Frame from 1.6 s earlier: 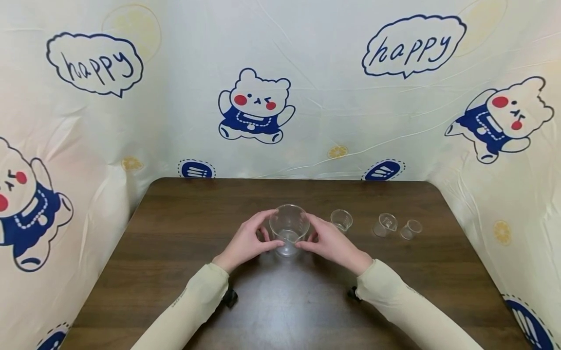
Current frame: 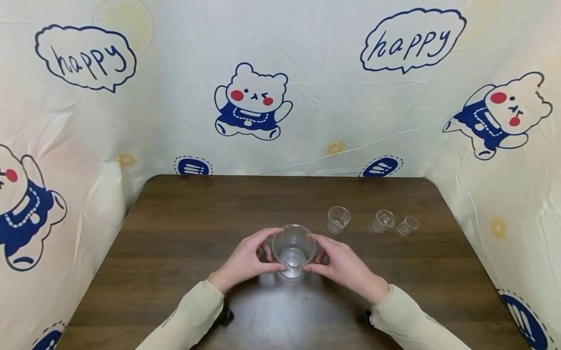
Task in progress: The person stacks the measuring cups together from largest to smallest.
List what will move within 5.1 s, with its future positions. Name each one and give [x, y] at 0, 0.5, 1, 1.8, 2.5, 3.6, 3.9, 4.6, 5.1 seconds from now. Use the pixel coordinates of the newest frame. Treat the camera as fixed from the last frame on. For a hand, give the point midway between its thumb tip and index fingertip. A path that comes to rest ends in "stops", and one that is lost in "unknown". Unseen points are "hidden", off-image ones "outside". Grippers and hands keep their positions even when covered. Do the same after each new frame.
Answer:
large clear measuring cup: [294, 251] [295, 258] [292, 262] stops
left hand: [276, 250] [277, 260] [275, 263] [275, 263] [280, 265] stops
right hand: [296, 254] [297, 264] [294, 269] [297, 269] [313, 257] [329, 219] stops

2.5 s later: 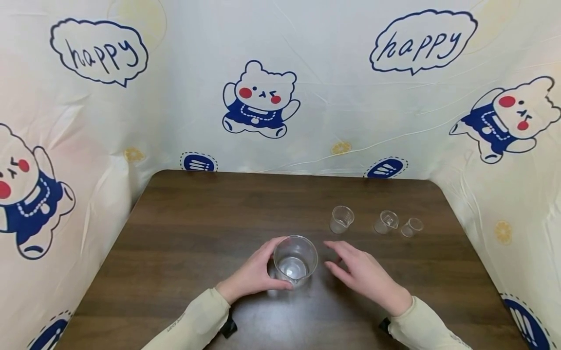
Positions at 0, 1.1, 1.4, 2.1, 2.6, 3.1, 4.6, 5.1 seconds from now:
right hand: [317, 255] [334, 218] [335, 214] [333, 215] [334, 217] [335, 216] [329, 223] [329, 223]

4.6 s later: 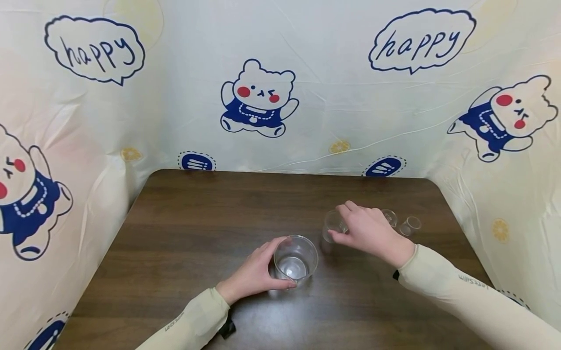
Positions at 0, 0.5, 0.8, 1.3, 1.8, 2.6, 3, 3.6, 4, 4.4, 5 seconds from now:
medium clear measuring cup: [335, 226] [335, 226] [334, 226] [330, 227] [322, 226] [307, 232] [304, 240] [302, 250] [300, 252] [298, 255] [295, 259]
right hand: [328, 222] [328, 223] [327, 222] [321, 221] [314, 222] [298, 231] [295, 239] [295, 246] [291, 248] [289, 253] [285, 258]

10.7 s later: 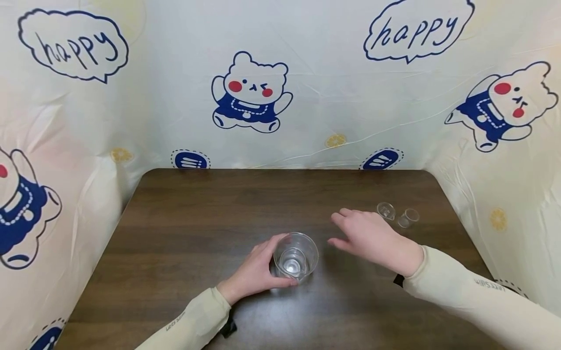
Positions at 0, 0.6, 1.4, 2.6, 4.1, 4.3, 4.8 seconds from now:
right hand: [326, 236] [337, 227] [367, 215] [376, 211] [377, 215] stops

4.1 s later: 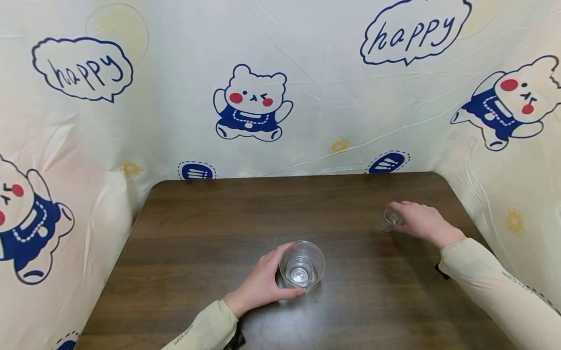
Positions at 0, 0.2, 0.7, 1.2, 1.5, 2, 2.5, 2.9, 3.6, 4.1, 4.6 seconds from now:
small clear measuring cup: [390, 220] [390, 220] [388, 221] [385, 221] [382, 222] [376, 228] [364, 234] [357, 236] [336, 243] [318, 250] [305, 257]
right hand: [384, 219] [383, 220] [382, 220] [379, 221] [376, 224] [368, 231] [357, 235] [351, 237] [329, 243] [310, 250] [298, 256]

